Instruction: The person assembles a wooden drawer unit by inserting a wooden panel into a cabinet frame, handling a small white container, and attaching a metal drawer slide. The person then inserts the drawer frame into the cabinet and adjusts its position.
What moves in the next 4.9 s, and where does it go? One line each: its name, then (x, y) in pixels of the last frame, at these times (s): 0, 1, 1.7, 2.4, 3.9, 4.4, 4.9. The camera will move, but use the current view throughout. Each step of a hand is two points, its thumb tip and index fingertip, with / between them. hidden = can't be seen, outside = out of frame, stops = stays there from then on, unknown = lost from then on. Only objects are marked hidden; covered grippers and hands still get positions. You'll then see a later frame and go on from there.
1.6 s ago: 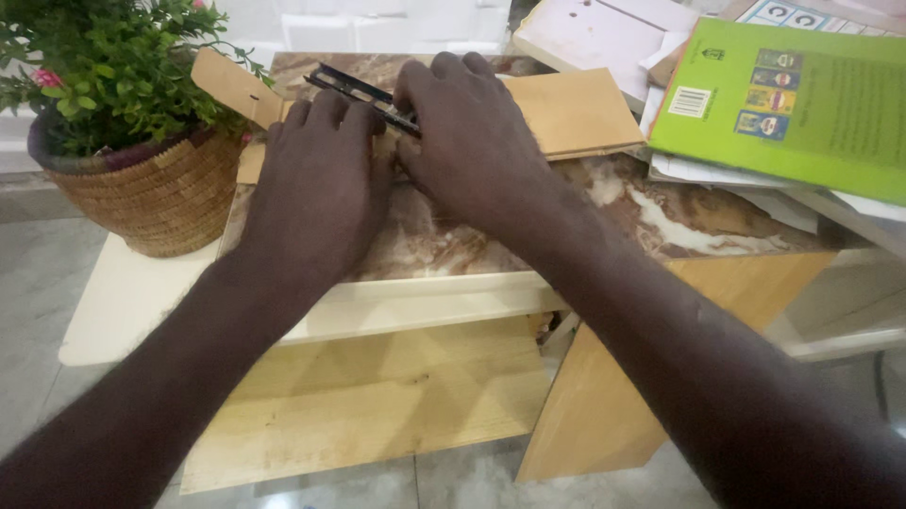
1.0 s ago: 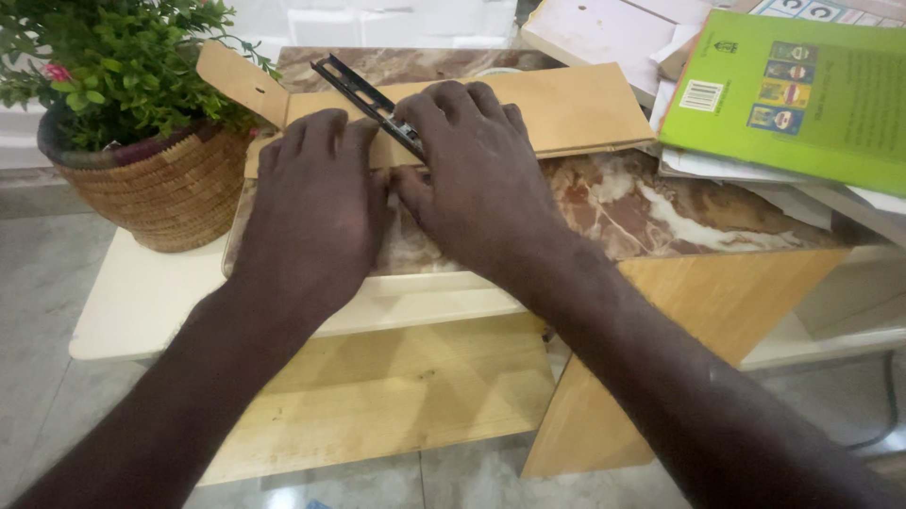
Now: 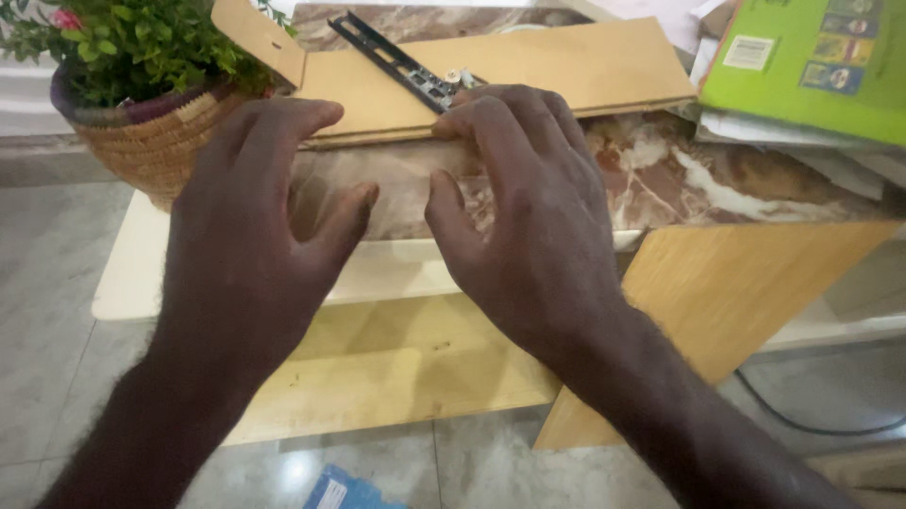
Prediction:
orange-brown wooden panel: (708, 304) (708, 304) (752, 349) (828, 323) (599, 408) stops
left hand: (368, 202)/(327, 113) (713, 275)/(728, 203) (729, 284)/(752, 257) (810, 227)/(842, 206) (510, 225)/(504, 187) (373, 291)/(359, 274) (344, 370)/(341, 365)
right hand: (441, 184)/(453, 128) (903, 242)/outside (902, 251)/outside outside (629, 204)/(632, 201) (517, 272)/(524, 269) (473, 345)/(467, 340)

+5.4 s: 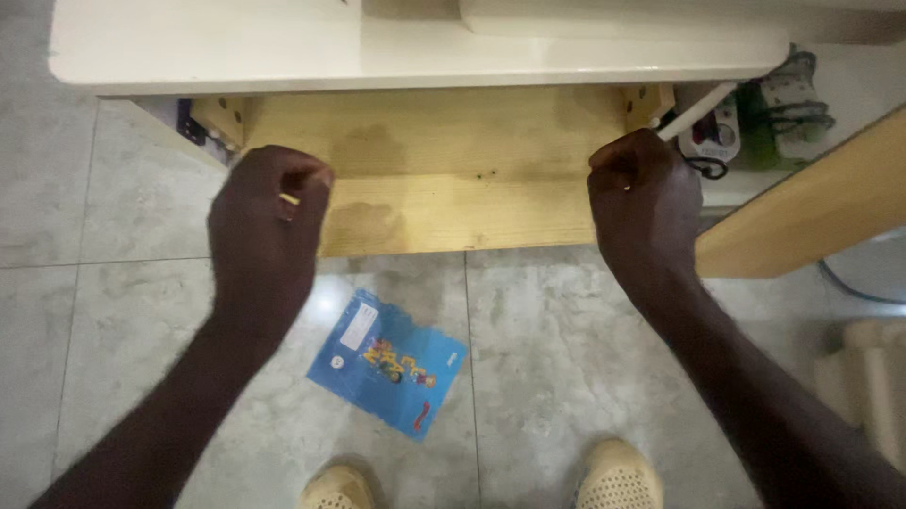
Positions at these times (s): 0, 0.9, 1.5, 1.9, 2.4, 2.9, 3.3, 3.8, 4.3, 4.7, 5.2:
pale yellow wooden panel: (453, 170) (436, 171) (438, 190) (439, 196) (438, 220) (441, 267) (478, 270) (517, 295) (546, 288) (630, 258) (729, 268)
left hand: (327, 178)/(316, 180) (276, 232)/(249, 216) (270, 237)/(229, 218) (270, 220)/(241, 226) (271, 219)/(263, 232) (255, 228)/(257, 265) (281, 219)/(292, 259) (322, 227)/(316, 280) (347, 250)/(346, 287) (374, 255)/(395, 293) (406, 286)/(417, 304)
right hand: (610, 171)/(602, 163) (615, 216)/(629, 190) (614, 219)/(644, 199) (614, 206)/(630, 199) (609, 207)/(621, 212) (621, 233)/(631, 273) (678, 226)/(679, 250) (715, 259)/(722, 274) (744, 229)/(758, 238) (850, 129)/(886, 125) (868, 120)/outside

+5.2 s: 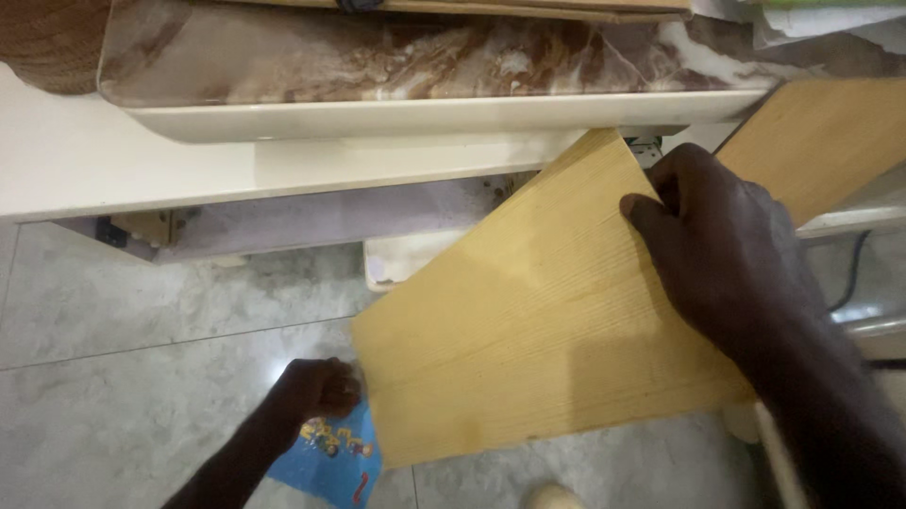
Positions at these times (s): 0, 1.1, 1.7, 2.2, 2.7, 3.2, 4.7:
pale yellow wooden panel: (531, 325) (631, 301) (763, 321) (854, 406) (707, 342) outside (869, 217)
left hand: (337, 362)/(349, 379) (346, 361)/(360, 361) (349, 341)/(367, 338) (358, 296)/(374, 286) (474, 284)/(467, 263) (622, 255)/(596, 256) (682, 218)/(659, 209)
right hand: (627, 207)/(659, 210) (623, 197)/(652, 193) (606, 203)/(612, 189) (601, 193)/(588, 152) (667, 205)/(643, 169) (871, 143)/(835, 122) (876, 151)/(892, 142)

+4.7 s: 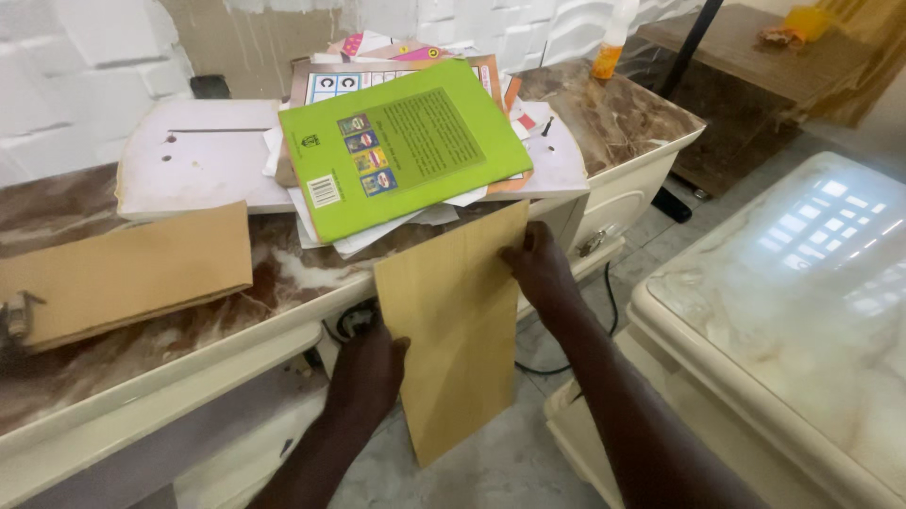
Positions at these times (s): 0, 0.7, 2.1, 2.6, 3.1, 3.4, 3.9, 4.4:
pale yellow wooden panel: (456, 332) (456, 343) (226, 454) stops
left hand: (410, 345)/(398, 342) (408, 342)/(390, 336) outside outside outside outside outside outside
right hand: (507, 252)/(521, 239) (496, 298)/(503, 295) (231, 435)/(234, 429) (223, 454)/(220, 423) (228, 479)/(217, 441) (248, 462)/(232, 428) (278, 386)/(302, 348) (296, 362)/(319, 347)

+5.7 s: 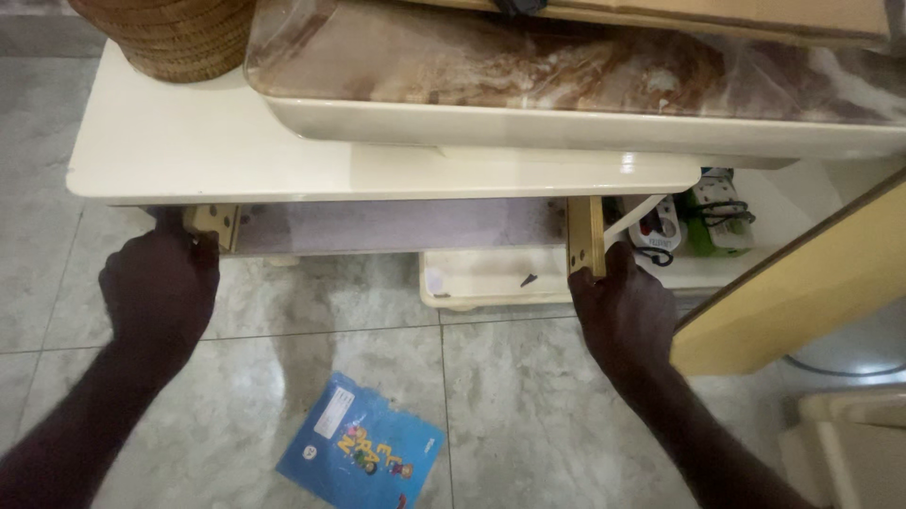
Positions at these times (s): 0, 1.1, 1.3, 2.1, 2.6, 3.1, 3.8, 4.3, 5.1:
U-shaped wooden drawer frame: (585, 236) (565, 246) (565, 246) (562, 254) (557, 257) (566, 276) (579, 266) (583, 262) (583, 259)
left hand: (210, 239)/(183, 247) (421, 294)/(409, 273) (441, 305)/(430, 284) (452, 313)/(437, 287) (485, 317)/(466, 288) (551, 304)/(530, 285) (438, 275)/(423, 257) (219, 286)/(195, 269) (200, 290)/(173, 271)
right hand: (580, 273)/(606, 271) (563, 296)/(587, 301) (560, 300)/(585, 305) (552, 299)/(579, 307) (547, 307)/(572, 299) (560, 353)/(581, 339) (585, 329)/(612, 307) (577, 326)/(615, 292) (583, 309)/(609, 275)

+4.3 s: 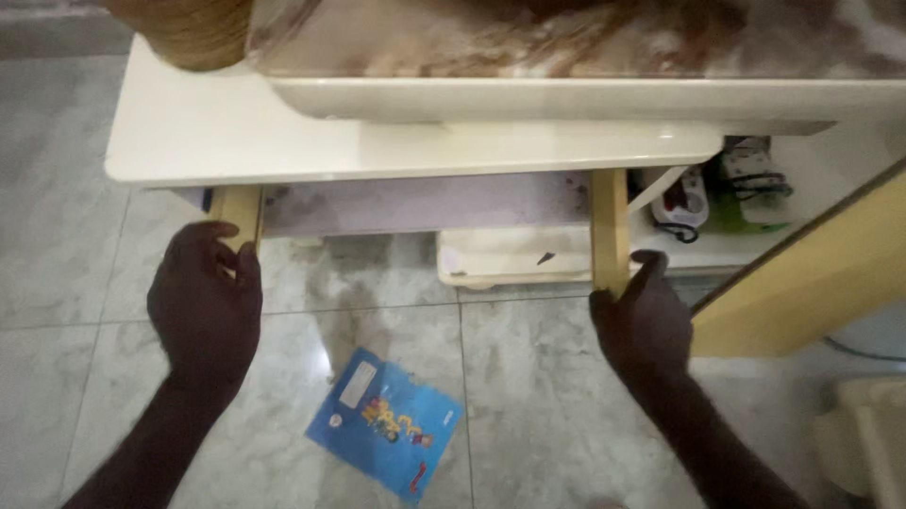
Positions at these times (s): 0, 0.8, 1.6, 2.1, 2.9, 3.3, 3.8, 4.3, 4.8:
U-shaped wooden drawer frame: (609, 229) (606, 228) (615, 227) (618, 227) (441, 198) (437, 200) (428, 212) (425, 224) (424, 233)
left hand: (248, 255)/(226, 240) (233, 259)/(208, 242) (235, 257)/(207, 242) (234, 269)/(207, 262) (241, 315)/(216, 304) (247, 282)/(221, 269) (266, 312)/(232, 306) (269, 306)/(242, 317) (254, 255)/(232, 272)
right hand: (601, 294)/(642, 260) (608, 277)/(636, 242) (604, 284)/(641, 247) (606, 281)/(641, 250) (610, 330)/(647, 300) (604, 332)/(640, 320) (615, 320)/(651, 307) (618, 289)/(643, 264) (616, 288)/(644, 267)

